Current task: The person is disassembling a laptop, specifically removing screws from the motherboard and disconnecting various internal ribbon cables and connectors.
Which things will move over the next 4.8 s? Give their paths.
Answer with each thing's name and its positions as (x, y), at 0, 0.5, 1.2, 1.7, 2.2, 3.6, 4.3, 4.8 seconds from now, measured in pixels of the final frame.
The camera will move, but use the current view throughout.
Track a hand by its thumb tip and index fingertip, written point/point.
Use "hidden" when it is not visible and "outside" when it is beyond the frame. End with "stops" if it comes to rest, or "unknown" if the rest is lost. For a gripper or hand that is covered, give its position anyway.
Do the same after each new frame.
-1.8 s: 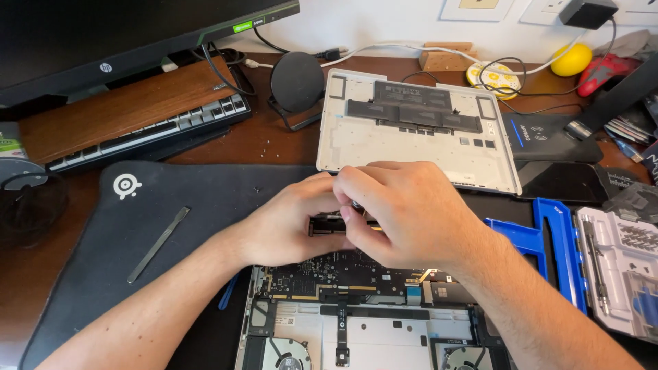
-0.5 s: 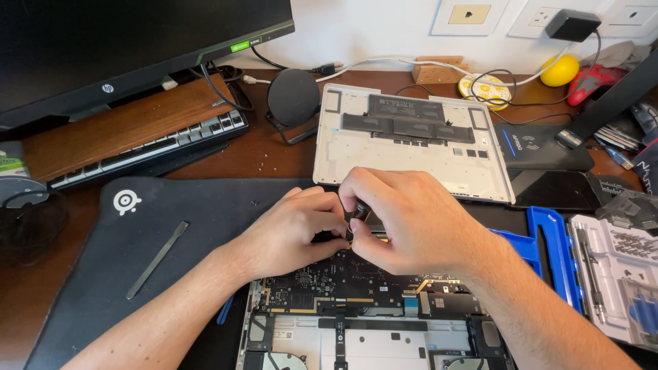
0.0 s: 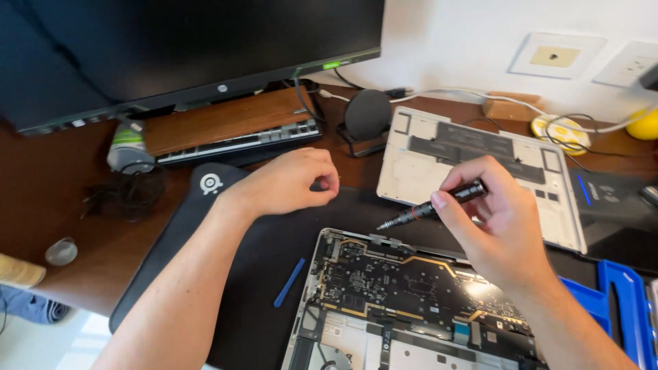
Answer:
black precision screwdriver: (432, 207) (379, 210) (361, 207) (360, 208) (361, 203) hidden hidden hidden
left hand: (333, 192)/(331, 200) (314, 192)/(316, 196) (344, 232)/(360, 222) (344, 233)/(356, 224) (342, 230)/(352, 226) (345, 225)/(364, 209) (348, 236)/(351, 219) (352, 249)/(355, 232)
right hand: (437, 196)/(446, 193) (383, 198)/(385, 195) (358, 208)/(361, 204) (355, 210)/(359, 205) (346, 216)/(359, 204) (338, 204)/(351, 203) (329, 222)/(345, 218) (335, 220)/(335, 212)

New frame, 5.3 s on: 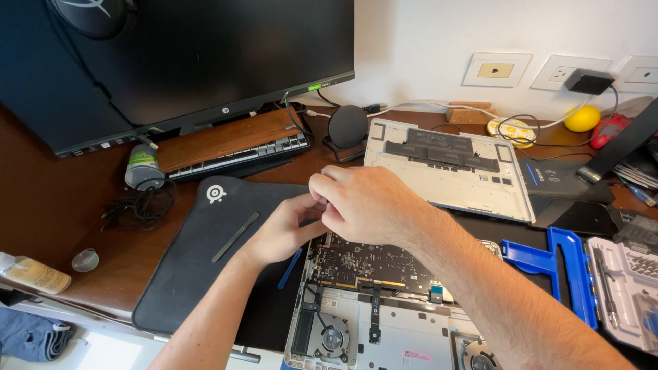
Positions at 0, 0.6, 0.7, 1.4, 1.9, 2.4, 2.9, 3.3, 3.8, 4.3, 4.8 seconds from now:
black precision screwdriver: hidden hidden hidden (337, 196) (379, 171) (370, 182) (338, 214) (332, 225) (320, 228) (320, 232) (318, 254)
left hand: (335, 226)/(341, 213) (338, 228)/(334, 211) (344, 231)/(341, 213) (328, 223)/(331, 222) (297, 212)/(295, 211) (311, 201)/(309, 197) (328, 234)/(334, 225) (329, 259)/(334, 240) (324, 264)/(327, 245) (323, 269)/(327, 248) (314, 271)/(317, 271)
right hand: (322, 202)/(323, 198) (319, 203)/(324, 197) (327, 199)/(325, 196) (336, 187)/(336, 181) (386, 159)/(385, 152) (378, 165)/(379, 159) (329, 211)/(334, 210) (321, 222)/(326, 220) (311, 236)/(316, 227) (312, 239)/(317, 232) (300, 270)/(321, 252)

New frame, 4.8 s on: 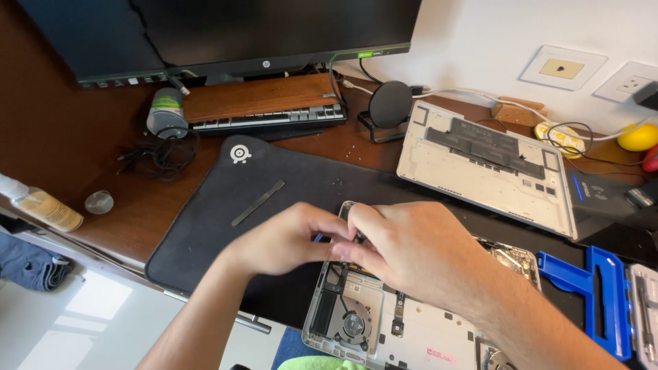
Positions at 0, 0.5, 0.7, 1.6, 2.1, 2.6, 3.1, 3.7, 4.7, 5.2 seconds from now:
black precision screwdriver: (358, 238) hidden hidden hidden hidden hidden hidden (398, 214) (456, 222) (436, 242)
left hand: (351, 256)/(352, 256) (351, 256)/(361, 256) (360, 265)/(355, 247) (341, 269)/(355, 261) (364, 269)/(370, 255) (348, 273)/(349, 265) (341, 272)/(343, 262) (339, 237)/(338, 242) (403, 223)/(413, 206) (416, 266)/(433, 253)
right hand: (337, 252)/(360, 237) (351, 254)/(352, 248) (334, 244)/(358, 243) (352, 249)/(363, 251) (343, 238)/(363, 242) (346, 262)/(357, 254) (348, 243)/(363, 244) (394, 203)/(394, 206) (460, 205)/(456, 204) (430, 236)/(431, 239)

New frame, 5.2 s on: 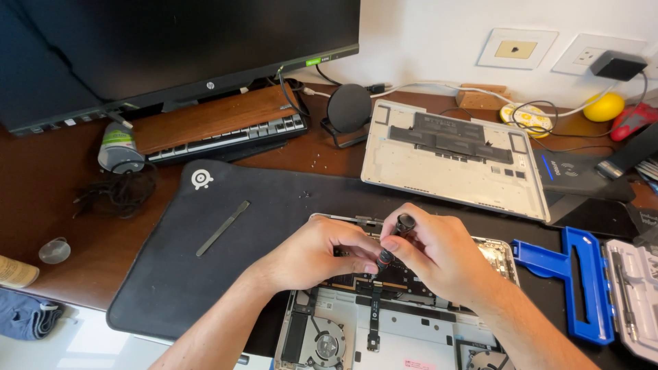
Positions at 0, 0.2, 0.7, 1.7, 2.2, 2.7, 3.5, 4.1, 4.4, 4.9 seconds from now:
black precision screwdriver: (394, 244) (390, 244) (387, 246) hidden hidden hidden (377, 261) (398, 226) (432, 221) (461, 243)
left hand: (376, 271)/(391, 256) (375, 270)/(390, 257) (372, 270)/(386, 258) (380, 282)/(381, 253) (371, 279)/(382, 250) (367, 278)/(370, 263) (363, 283)/(371, 277) (350, 235)/(349, 238) (298, 197)/(302, 196) (300, 201)/(303, 193)
right hand: (386, 239)/(390, 241) (383, 241)/(385, 243) (382, 244)/(385, 242) (357, 254)/(381, 243) (356, 255)/(358, 233) (373, 264)/(354, 246) (384, 266)/(371, 258) (401, 234)/(393, 218) (437, 221)/(440, 201) (470, 244)/(478, 212)

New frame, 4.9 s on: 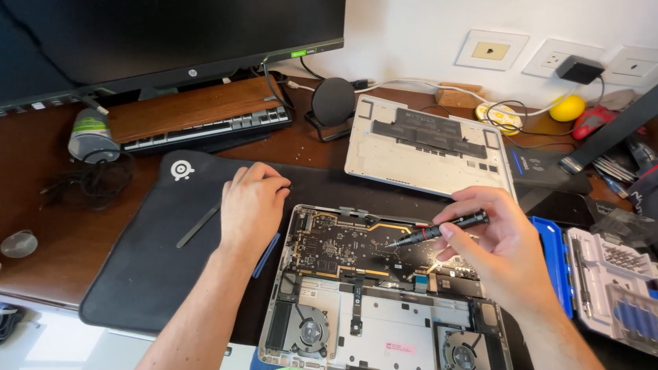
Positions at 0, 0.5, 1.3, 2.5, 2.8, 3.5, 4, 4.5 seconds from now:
black precision screwdriver: (438, 230) (460, 210) (437, 241) (432, 243) (432, 248) (434, 250) (434, 250) (423, 256)
left hand: (282, 192)/(286, 184) (301, 182)/(302, 183) (300, 184)/(305, 186) stops
right hand: (446, 230)/(453, 201) (483, 174)/(460, 179) (439, 234)/(438, 231) (425, 243)/(432, 235) (412, 253)/(424, 245) (418, 256)/(419, 249) (418, 254)/(420, 247) (393, 258)/(423, 249)

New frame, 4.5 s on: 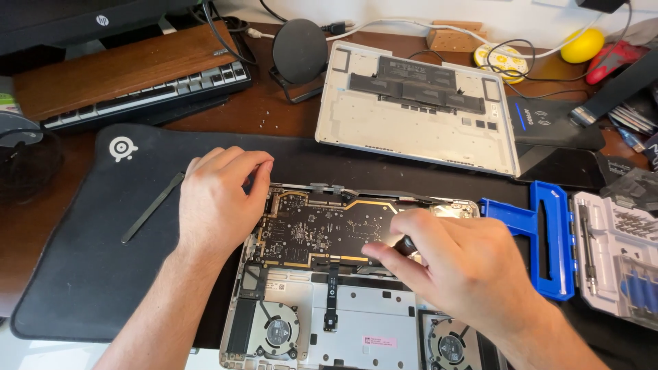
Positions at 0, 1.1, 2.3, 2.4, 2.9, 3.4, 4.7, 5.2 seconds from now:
black precision screwdriver: (405, 247) (397, 255) hidden hidden (415, 255) (473, 230) (587, 266) (561, 207)
left hand: (263, 163)/(270, 165) (391, 259)/(396, 259) (397, 265)/(411, 254) (395, 271)/(405, 266) (388, 266)/(391, 262) (377, 233)/(378, 231) (254, 121)/(264, 126) (304, 149)/(311, 147)
right hand: (370, 249)/(404, 239) (408, 257)/(405, 255) (386, 267)/(400, 246) (401, 249)/(406, 239) (430, 260)/(421, 249) (493, 241)/(495, 225) (619, 263)/(610, 254) (626, 170)/(590, 174)

